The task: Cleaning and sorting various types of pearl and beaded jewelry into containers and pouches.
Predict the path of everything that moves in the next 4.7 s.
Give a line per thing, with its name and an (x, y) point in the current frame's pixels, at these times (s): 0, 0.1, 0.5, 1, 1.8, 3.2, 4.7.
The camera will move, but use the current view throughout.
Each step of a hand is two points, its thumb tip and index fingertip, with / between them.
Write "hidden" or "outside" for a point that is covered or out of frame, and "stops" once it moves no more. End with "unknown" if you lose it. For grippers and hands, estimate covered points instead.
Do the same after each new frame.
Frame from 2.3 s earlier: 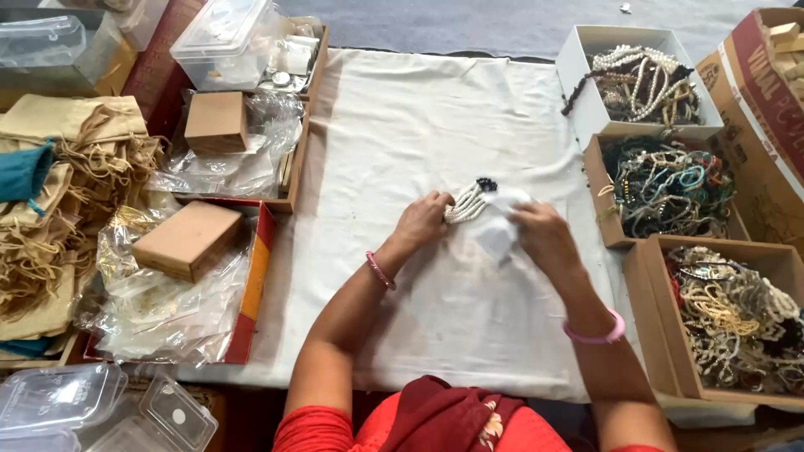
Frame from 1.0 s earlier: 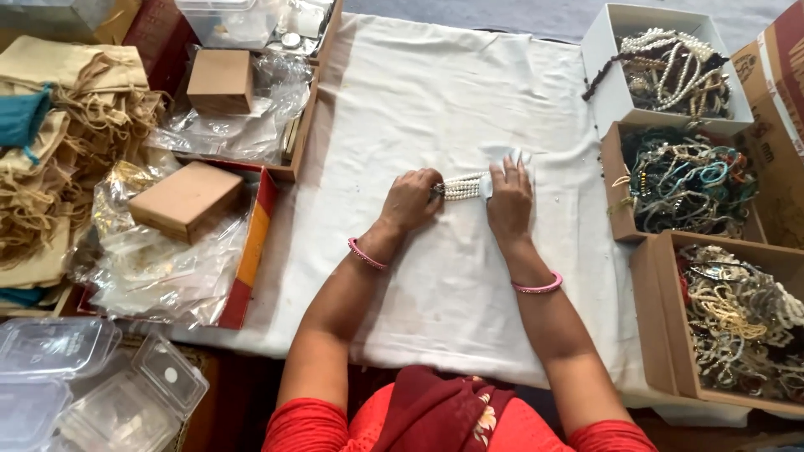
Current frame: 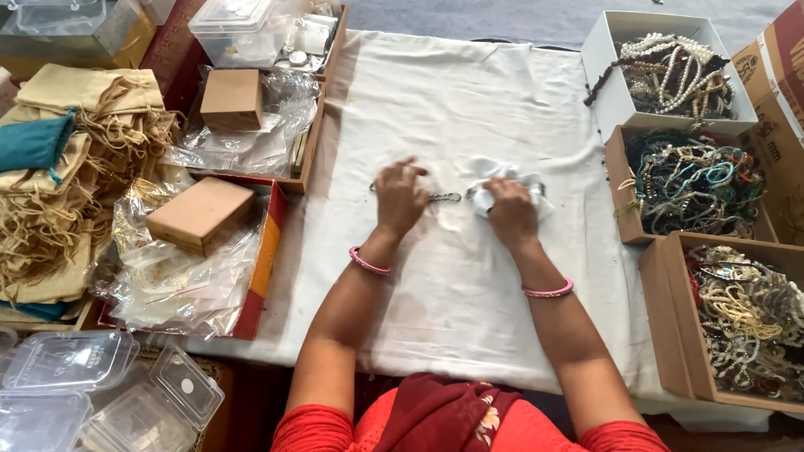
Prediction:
multi-strand white pearl and black bead jewelry: (492, 193) (462, 196) (473, 196) (484, 194) (471, 197) (467, 193) (458, 194)
small white cleaning cloth: (500, 181) (477, 188) (515, 176) (503, 183) (508, 176) (510, 184) (485, 185)
thin dark bead strand: (427, 196) (383, 188) (383, 188) (383, 188) (383, 188) (391, 174) hidden
left hand: (417, 184)/(416, 171) (449, 203)/(447, 187) (450, 207)/(449, 201) (417, 190)/(414, 187) (454, 210)/(444, 198) (411, 201)/(400, 176) (445, 193)/(431, 183)
right hand: (501, 194)/(489, 184) (482, 197)/(472, 183) (514, 189)/(507, 176) (498, 199)/(487, 182) (512, 191)/(503, 177) (515, 195)/(509, 170) (490, 201)/(477, 187)

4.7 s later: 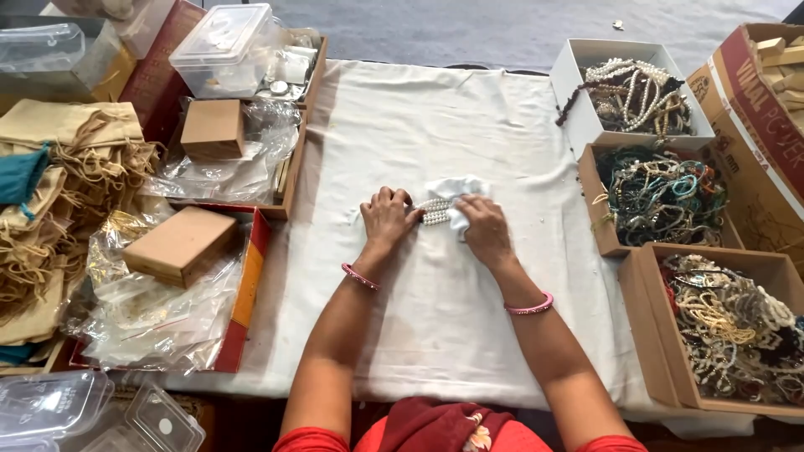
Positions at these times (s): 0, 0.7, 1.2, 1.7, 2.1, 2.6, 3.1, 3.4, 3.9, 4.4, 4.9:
multi-strand white pearl and black bead jewelry: (435, 211) (428, 209) (446, 204) (446, 218) (457, 213) (470, 207) (440, 207) (487, 207) (425, 213) (436, 213) (437, 208)
small white cleaning cloth: (460, 201) (452, 197) (493, 180) (478, 192) (439, 222) (434, 211) (476, 193) (444, 210) (435, 204) (467, 200) (472, 196)
left hand: (422, 211)/(408, 201) (419, 212)/(408, 205) (414, 189)/(414, 192) (420, 227)/(423, 221) (420, 213)/(412, 214) (416, 219)/(421, 211) (422, 212)/(420, 210) (426, 215)/(425, 208) (420, 214)/(416, 212) (416, 211)/(407, 205) (416, 209)/(408, 204)
right hand: (466, 217)/(453, 203) (456, 220)/(442, 201) (498, 199)/(498, 176) (485, 211)/(478, 195) (444, 236)/(438, 230) (445, 226)/(430, 210) (483, 204)/(489, 190) (460, 229)/(439, 213) (453, 223)/(425, 200) (473, 208)/(476, 183) (475, 211)/(476, 187)

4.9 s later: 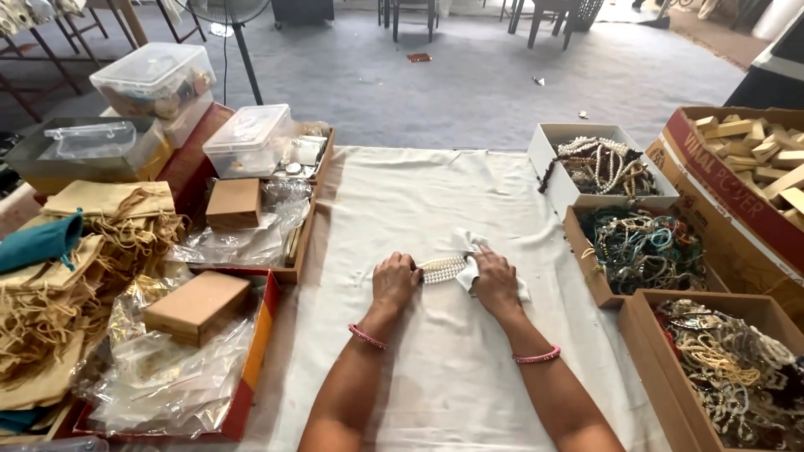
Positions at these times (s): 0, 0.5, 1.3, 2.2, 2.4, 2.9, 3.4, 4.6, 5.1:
small white cleaning cloth: (472, 259) (439, 266) (482, 261) (455, 262) (493, 261) (473, 252) (475, 257) (484, 260) (456, 256)
left hand: (421, 271)/(413, 268) (423, 270)/(412, 267) (425, 274)/(411, 272) (423, 271)/(411, 267) (423, 271)/(410, 268) (434, 277)/(427, 267) (433, 280)/(432, 275) (438, 284)/(430, 282) (438, 289)/(439, 282)
right hand: (476, 272)/(475, 250) (455, 287)/(440, 266) (476, 275)/(474, 262) (461, 275)/(447, 258) (489, 269)/(487, 249) (479, 268)/(473, 250) (476, 268)/(467, 258) (480, 268)/(474, 258) (475, 277)/(464, 263)

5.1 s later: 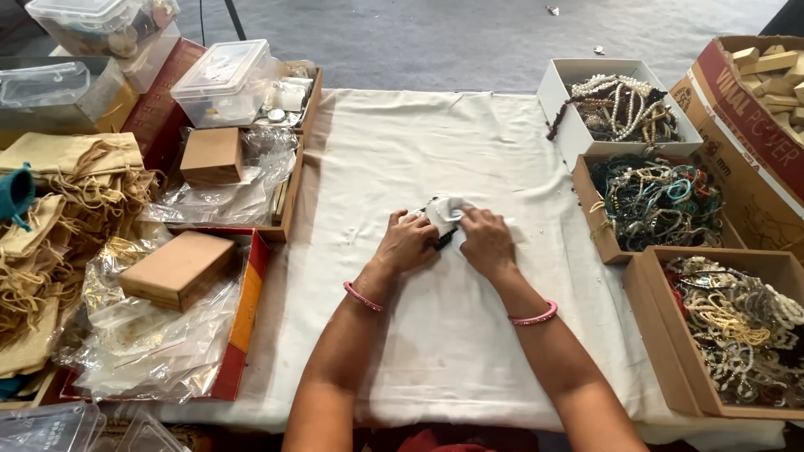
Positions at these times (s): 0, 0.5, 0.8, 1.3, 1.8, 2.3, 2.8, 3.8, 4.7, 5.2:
small white cleaning cloth: (451, 212) (448, 217) (455, 216) (471, 213) (474, 215) (469, 214) (472, 218) (456, 227) (455, 222) (450, 219)
left hand: (432, 247)/(433, 240) (439, 244)/(442, 233) (436, 249)/(438, 238) (432, 239)/(431, 225) (438, 244)/(434, 235) (438, 239)/(428, 228) (431, 234)/(424, 234) (428, 224)/(427, 215) (426, 219)/(422, 214) (425, 217)/(424, 211)
right hand: (471, 234)/(460, 219) (462, 238)/(445, 219) (467, 229)/(460, 215) (479, 231)/(473, 213) (476, 229)/(473, 211) (472, 238)/(467, 214) (479, 233)/(473, 213) (460, 236)/(446, 228) (468, 239)/(454, 216) (459, 238)/(452, 217)

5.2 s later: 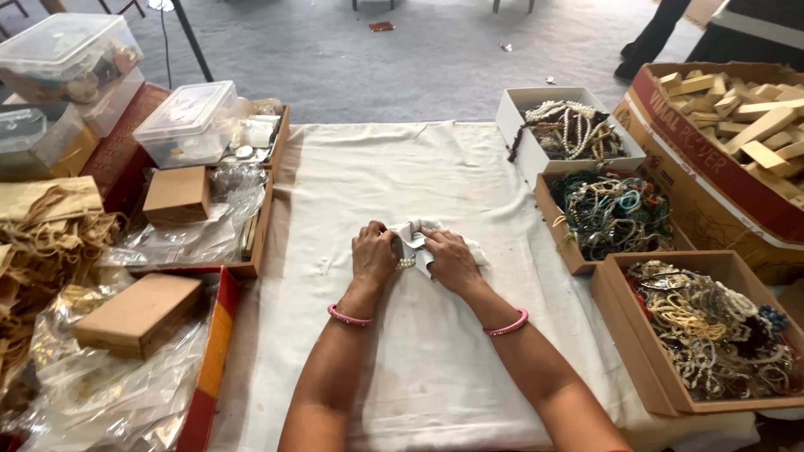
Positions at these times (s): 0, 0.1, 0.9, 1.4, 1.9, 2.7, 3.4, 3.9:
multi-strand white pearl and black bead jewelry: (404, 257) (408, 247) (413, 254) (409, 253) (414, 246) (420, 242) (424, 242) (412, 252)
small white cleaning cloth: (420, 241) (433, 238) (429, 237) (427, 243) (431, 241) (446, 236) (443, 235) (425, 243)
left hand: (396, 241)/(394, 235) (396, 241)/(395, 238) (403, 244)/(403, 233) (399, 246)/(397, 237) (396, 240)/(398, 231) (402, 244)/(404, 227) (409, 251)/(407, 224) (404, 249)/(403, 213)
right hand: (430, 259)/(421, 239) (438, 252)/(434, 235) (445, 255)/(434, 229) (437, 261)/(427, 236) (440, 256)/(428, 243) (453, 245)/(442, 231) (454, 245)/(444, 226) (436, 252)/(417, 238)

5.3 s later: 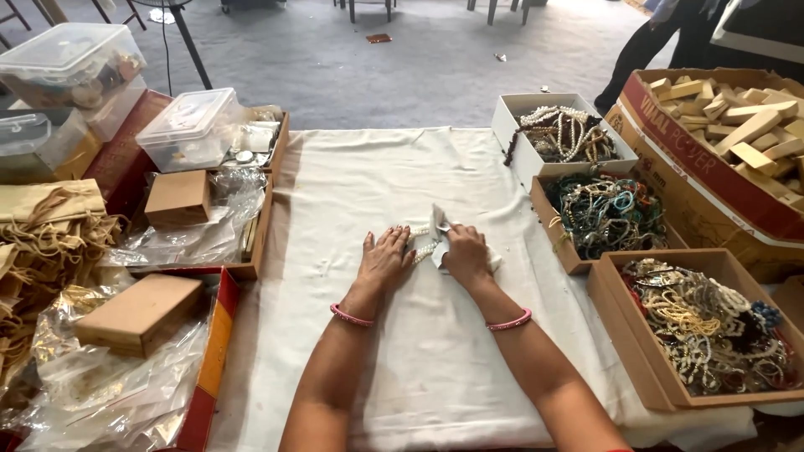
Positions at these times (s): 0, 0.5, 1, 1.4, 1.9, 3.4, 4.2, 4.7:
multi-strand white pearl and black bead jewelry: (422, 245) (411, 250) (416, 249) (418, 240) (414, 255) stops
small white cleaning cloth: (442, 239) (427, 243) (429, 235) (438, 234) (425, 241) stops
left hand: (413, 251)/(406, 226) (409, 251)/(408, 239) (408, 248)/(407, 237) (417, 253)/(407, 243) (419, 255)/(409, 248) (406, 246)/(400, 238) (410, 215)/(402, 200) (402, 243)/(397, 237)
right hand: (452, 249)/(446, 231) (433, 255)/(424, 236) (443, 254)/(428, 226) (449, 250)/(439, 225) (441, 252)/(424, 234) (442, 254)/(425, 236) (437, 253)/(424, 238) (448, 246)/(438, 237)

